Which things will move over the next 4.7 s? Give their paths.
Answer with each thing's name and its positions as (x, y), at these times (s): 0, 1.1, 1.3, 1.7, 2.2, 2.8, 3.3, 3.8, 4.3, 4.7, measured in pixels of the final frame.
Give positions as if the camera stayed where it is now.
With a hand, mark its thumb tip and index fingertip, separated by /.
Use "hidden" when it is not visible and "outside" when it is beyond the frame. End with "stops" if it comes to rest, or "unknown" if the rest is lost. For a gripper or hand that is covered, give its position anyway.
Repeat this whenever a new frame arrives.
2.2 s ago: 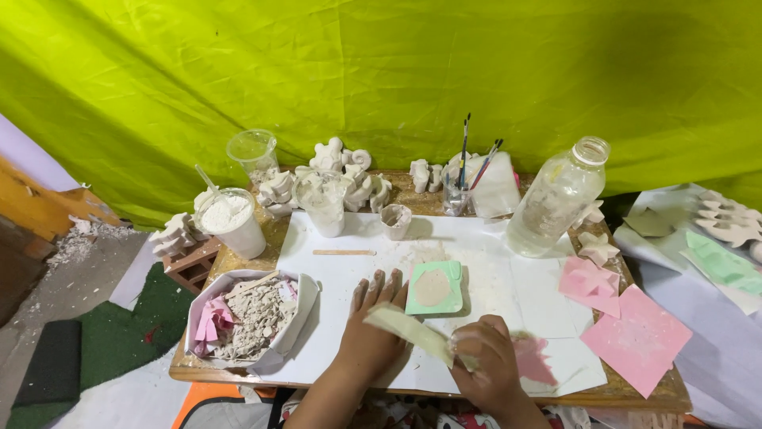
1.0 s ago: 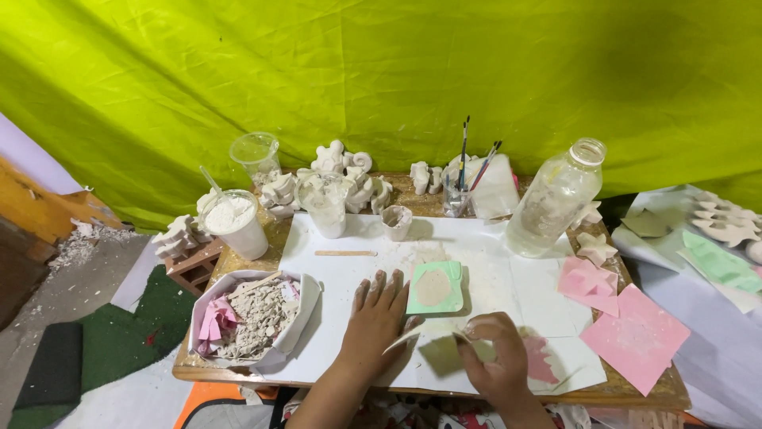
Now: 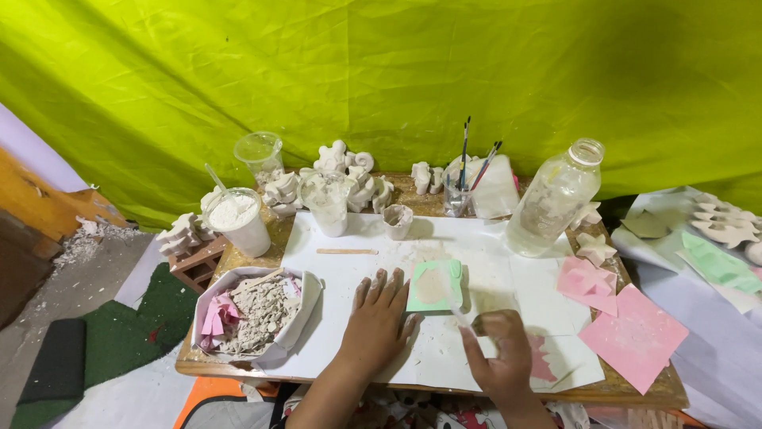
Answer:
small white paper sheet: (452, 297) (468, 299) (470, 296) (474, 295) (444, 320) (491, 291) (440, 319) (465, 299) (460, 298) (459, 295)
right hand: (468, 327)/(479, 327) (474, 326)/(487, 321) (485, 321)/(499, 315) (486, 322)/(500, 317) (467, 337)/(478, 337) (489, 320)/(498, 322) (464, 334)/(478, 337) (482, 323)/(493, 321) (470, 327)/(484, 322) (490, 285)/(489, 278)

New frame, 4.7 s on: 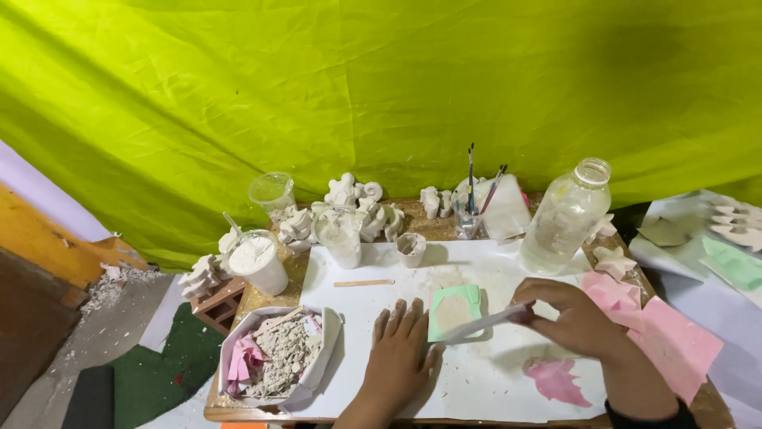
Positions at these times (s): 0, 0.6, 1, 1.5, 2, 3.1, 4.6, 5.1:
small white paper sheet: (481, 324) (475, 277) (480, 281) (478, 262) (497, 268) (491, 275) (461, 349) (533, 311)
left hand: (437, 346)/(427, 313) (407, 360)/(406, 333) (407, 356)/(404, 328) (408, 360)/(406, 331) (408, 361)/(406, 331) (410, 365)/(404, 329) stops
right hand: (511, 312)/(510, 305) (504, 278)/(499, 272) (502, 275)/(499, 270) (502, 282)/(503, 275) (502, 286)/(503, 274) (516, 290)/(520, 281) (493, 357)/(502, 356) (526, 337)/(537, 329)

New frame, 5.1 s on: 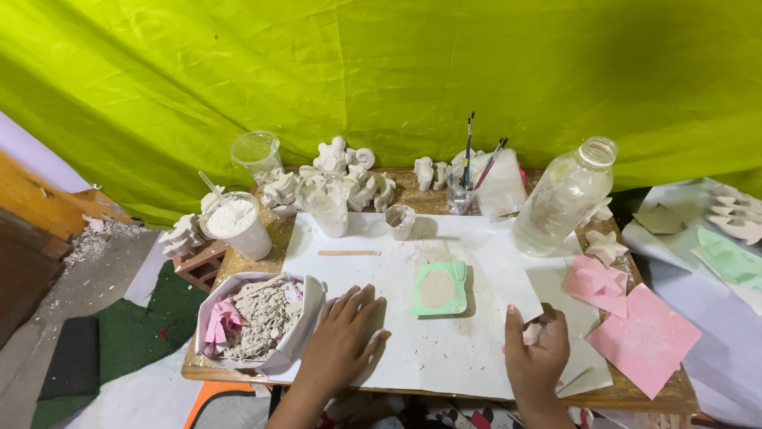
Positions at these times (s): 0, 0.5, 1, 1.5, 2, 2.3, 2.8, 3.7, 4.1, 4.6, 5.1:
small white paper sheet: (514, 292) (456, 306) (466, 317) (487, 320) (474, 299) (446, 318) (487, 292) (434, 322) (438, 328) (487, 316) (444, 329)
right hand: (505, 317)/(517, 310) (472, 338)/(484, 347) (480, 333)/(492, 333) (482, 330)/(495, 333) (488, 323)/(502, 322) (475, 330)/(486, 331) (490, 322)/(506, 319) (467, 343)/(474, 344) (467, 340)/(474, 341) (480, 329)/(494, 332) (472, 343)/(479, 341)

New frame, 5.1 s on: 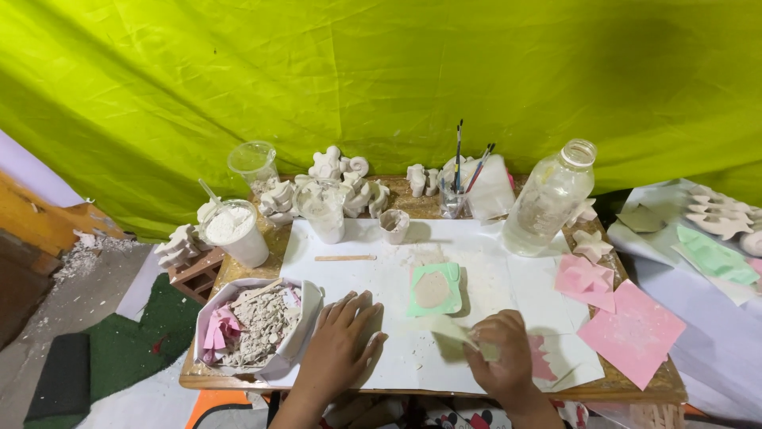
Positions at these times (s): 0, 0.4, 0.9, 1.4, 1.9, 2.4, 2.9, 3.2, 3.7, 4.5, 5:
small white paper sheet: (441, 327) (456, 317) (485, 307) (434, 326) (480, 288) (465, 309) (442, 328) (439, 325) (483, 294) (478, 306) (438, 324)
right hand: (469, 339)/(474, 337) (475, 333)/(485, 326) (479, 323)/(495, 327) (465, 338)/(473, 334) (489, 318)/(503, 315) (477, 328)/(488, 329) (470, 339)/(477, 337) (470, 338)/(478, 338) (484, 318)/(496, 320) (479, 323)/(492, 325) (468, 337)/(475, 337)

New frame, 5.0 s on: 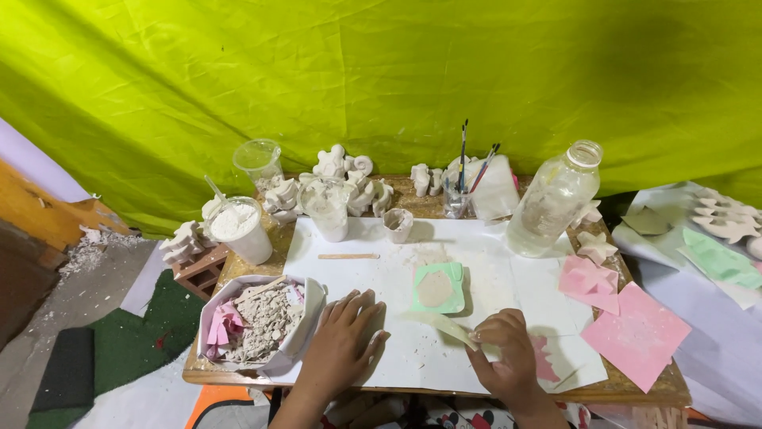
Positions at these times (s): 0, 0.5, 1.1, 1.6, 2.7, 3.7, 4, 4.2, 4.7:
small white paper sheet: (441, 324) (462, 292) (440, 331) (465, 296) (476, 288) (444, 325) (439, 323) (490, 294) (449, 312)
right hand: (470, 338)/(477, 338) (481, 323)/(492, 326) (470, 340)/(476, 340) (482, 325)/(492, 327) (486, 320)/(498, 319) (476, 337)/(483, 337) (473, 339)/(479, 338) (490, 319)/(502, 323) (474, 334)/(483, 335)

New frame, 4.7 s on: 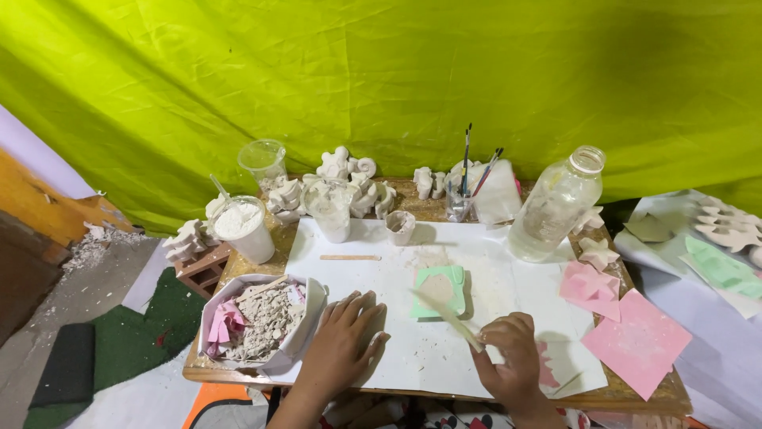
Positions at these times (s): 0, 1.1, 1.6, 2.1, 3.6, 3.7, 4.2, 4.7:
small white paper sheet: (448, 315) (445, 325) (500, 300) (452, 312) (450, 322) (480, 292) (444, 319) (475, 293)
right hand: (473, 336)/(482, 338) (478, 337)/(483, 338) (495, 318)/(506, 322) (477, 333)/(487, 335) (479, 334)/(484, 336) (489, 322)/(500, 325) (473, 335)/(481, 338) (486, 322)/(497, 323)

